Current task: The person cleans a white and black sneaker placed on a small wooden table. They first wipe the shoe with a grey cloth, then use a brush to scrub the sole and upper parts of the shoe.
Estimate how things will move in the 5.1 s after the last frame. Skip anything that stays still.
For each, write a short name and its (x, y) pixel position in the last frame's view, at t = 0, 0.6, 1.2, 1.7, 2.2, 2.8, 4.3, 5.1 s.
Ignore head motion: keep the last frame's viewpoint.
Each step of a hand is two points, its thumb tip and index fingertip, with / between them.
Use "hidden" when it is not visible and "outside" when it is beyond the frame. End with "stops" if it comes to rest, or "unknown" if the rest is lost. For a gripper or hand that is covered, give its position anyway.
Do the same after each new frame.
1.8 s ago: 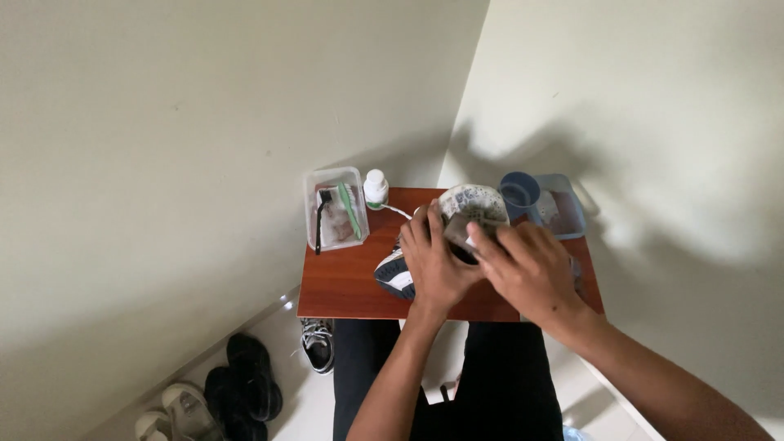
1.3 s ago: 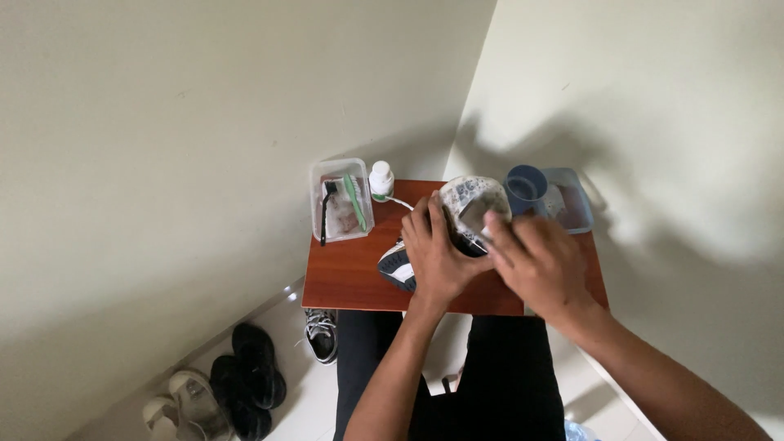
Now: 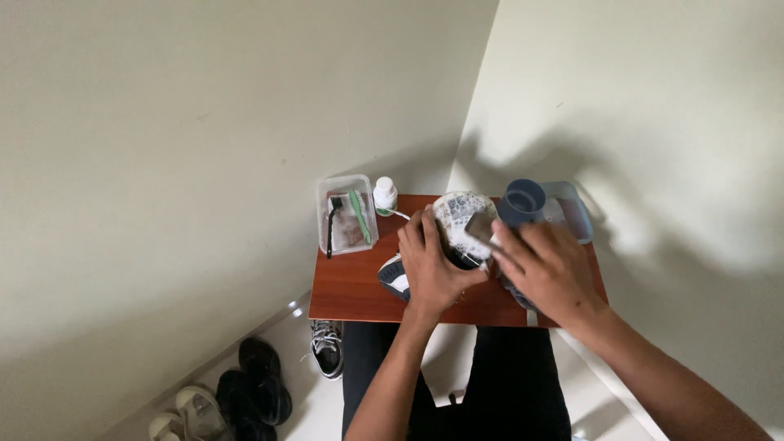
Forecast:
white and black sneaker: (448, 244) (439, 241) (440, 238) (452, 244) (444, 239) (444, 240) (451, 243) (463, 254)
wooden scrubbing brush: (496, 238) (508, 234) (496, 232) (467, 230) (534, 234) (473, 227) (472, 232) (494, 208)
left hand: (497, 269)/(430, 203) (488, 272)/(419, 204) (490, 262)/(423, 202) (510, 270)/(445, 206) (492, 266)/(425, 204) (492, 263)/(429, 203) (504, 272)/(443, 207) (509, 294)/(464, 220)
right hand: (498, 249)/(488, 225) (506, 243)/(501, 211) (500, 243)/(488, 217) (488, 237)/(479, 213) (533, 246)/(532, 214) (480, 225)/(467, 197) (471, 233)/(469, 206) (494, 213)/(493, 181)

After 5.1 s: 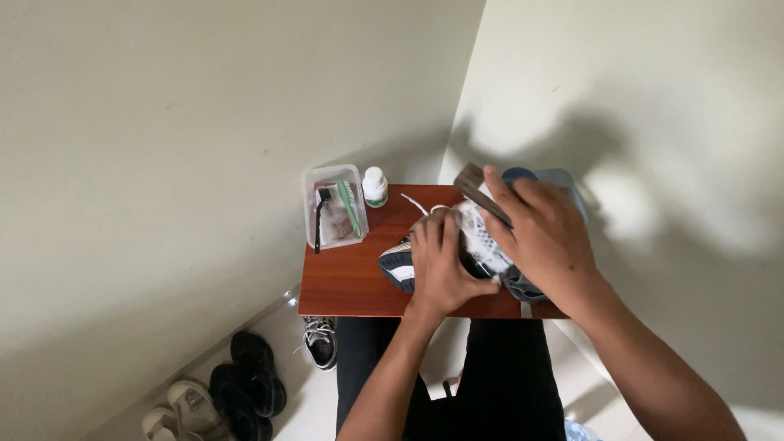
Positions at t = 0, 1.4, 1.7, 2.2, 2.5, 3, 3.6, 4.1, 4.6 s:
white and black sneaker: (456, 246) (448, 236) (444, 235) (444, 236) (446, 236) (451, 242) (448, 235) (444, 226) (449, 241)
wooden scrubbing brush: (488, 200) (508, 211) (485, 185) (492, 193) (490, 190) (484, 196) (510, 217) (498, 233) (454, 187)
left hand: (503, 286)/(456, 212) (494, 270)/(436, 198) (491, 265)/(430, 195) (490, 272)/(434, 198) (492, 272)/(435, 201) (501, 278)/(449, 205) (500, 267)/(443, 198) (495, 255)/(427, 187) (507, 256)/(458, 197)
right hand: (487, 205)/(486, 171) (502, 223)/(511, 181) (479, 201)/(483, 159) (488, 208)/(494, 168) (486, 206)/(489, 165) (480, 205)/(488, 168) (505, 235)/(515, 194) (495, 248)/(497, 212) (455, 199)/(452, 170)

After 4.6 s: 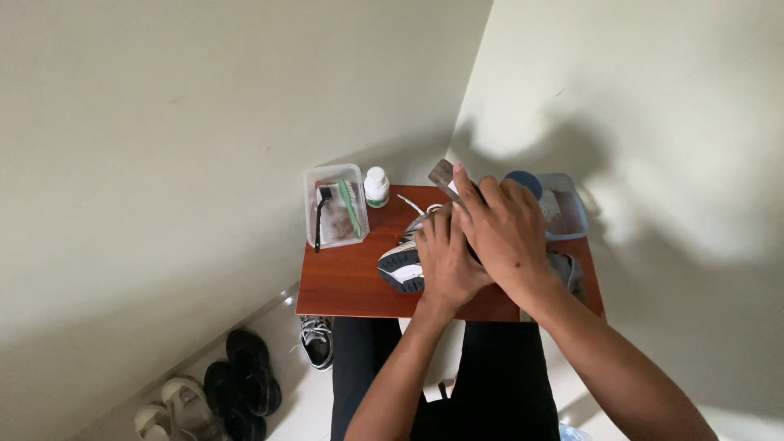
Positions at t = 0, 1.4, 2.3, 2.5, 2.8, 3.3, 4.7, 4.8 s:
white and black sneaker: (451, 245) (452, 236) (447, 232) (453, 242) (444, 230) (449, 237) (447, 244) (451, 247)
wooden scrubbing brush: (458, 191) (495, 233) (494, 217) (472, 197) (515, 221) (498, 200) (522, 226) (505, 208)
left hand: (509, 261)/(461, 201) (506, 263)/(442, 198) (504, 257)/(436, 196) (510, 271)/(456, 202) (491, 260)/(429, 194) (498, 269)/(439, 200) (499, 275)/(452, 215) (506, 281)/(461, 222)
right hand: (459, 203)/(457, 174) (495, 244)/(494, 214) (488, 228)/(494, 194) (469, 208)/(473, 177) (509, 239)/(516, 200) (494, 216)/(499, 176) (513, 241)/(525, 200) (500, 220)/(507, 182)

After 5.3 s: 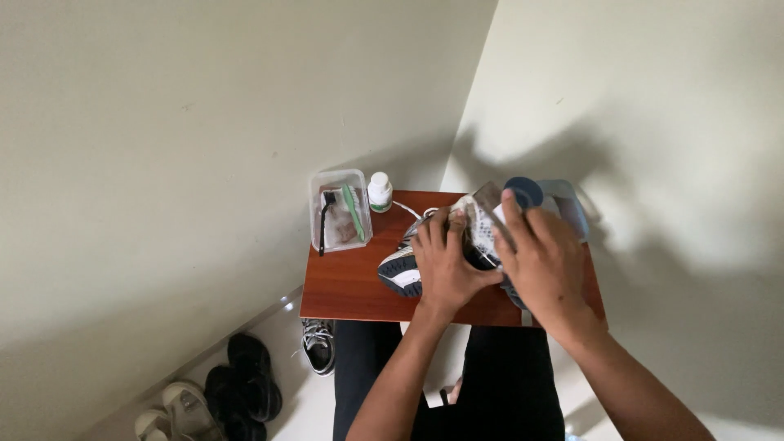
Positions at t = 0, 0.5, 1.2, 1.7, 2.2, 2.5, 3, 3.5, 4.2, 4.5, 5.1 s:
wooden scrubbing brush: (501, 216) (508, 211) (517, 212) (490, 249) (497, 253) (539, 214) (529, 236) (510, 239) (493, 250) (521, 201) (543, 193)
left hand: (509, 267)/(462, 215) (506, 267)/(453, 210) (497, 260)/(444, 207) (499, 261)/(433, 202) (497, 263)/(434, 205) (493, 267)/(428, 207) (494, 267)/(431, 205) (493, 269)/(435, 209) (493, 270)/(431, 211) (497, 274)/(437, 211) (503, 279)/(454, 227)
right hand: (496, 228)/(502, 194) (503, 222)/(511, 189) (511, 223)/(524, 192) (489, 258)/(485, 231) (497, 262)/(492, 233) (532, 223)/(543, 186) (536, 240)/(526, 230) (516, 245)/(506, 233) (495, 261)/(489, 230) (515, 213)/(523, 178) (539, 198)/(554, 163)

